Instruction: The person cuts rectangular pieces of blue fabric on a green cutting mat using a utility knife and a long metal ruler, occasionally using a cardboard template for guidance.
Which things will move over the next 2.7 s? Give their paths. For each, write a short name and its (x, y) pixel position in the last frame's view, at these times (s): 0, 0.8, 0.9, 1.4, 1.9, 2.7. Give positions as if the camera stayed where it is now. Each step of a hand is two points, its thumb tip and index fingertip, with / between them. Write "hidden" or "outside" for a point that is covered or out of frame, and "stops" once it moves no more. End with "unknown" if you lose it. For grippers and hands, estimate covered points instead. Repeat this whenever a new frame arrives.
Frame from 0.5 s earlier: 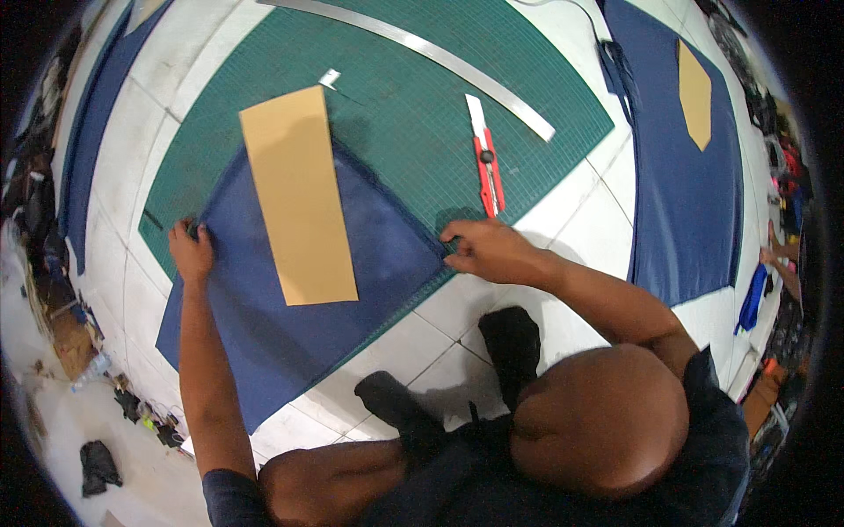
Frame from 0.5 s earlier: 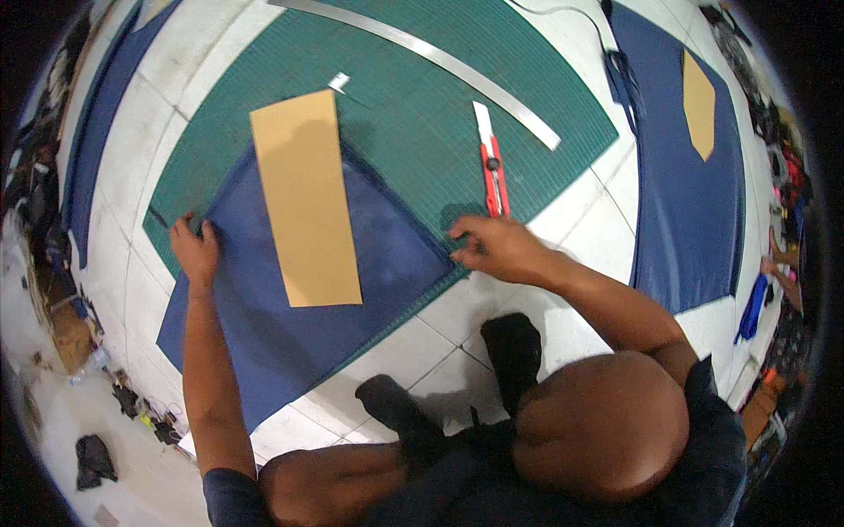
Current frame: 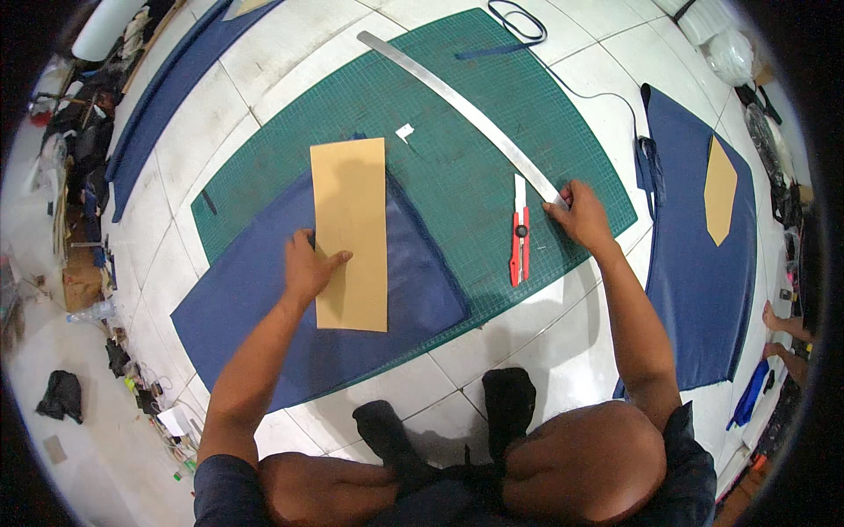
rectangular tan cardboard template: (351, 235) (341, 290) (393, 292) (559, 183) (563, 177) (563, 177)
long metal ruler: (471, 111) (367, 229) stops
left hand: (343, 253)/(311, 235) (330, 328)/(334, 305) (374, 325)/(376, 305) (271, 281)/(255, 261) (312, 195)/(305, 177) (314, 181)/(309, 177)
right hand: (549, 206)/(565, 192) (418, 327)/(423, 289) (421, 300)/(418, 278) (575, 166)/(593, 152) (450, 274)/(470, 261) (455, 286)/(468, 275)

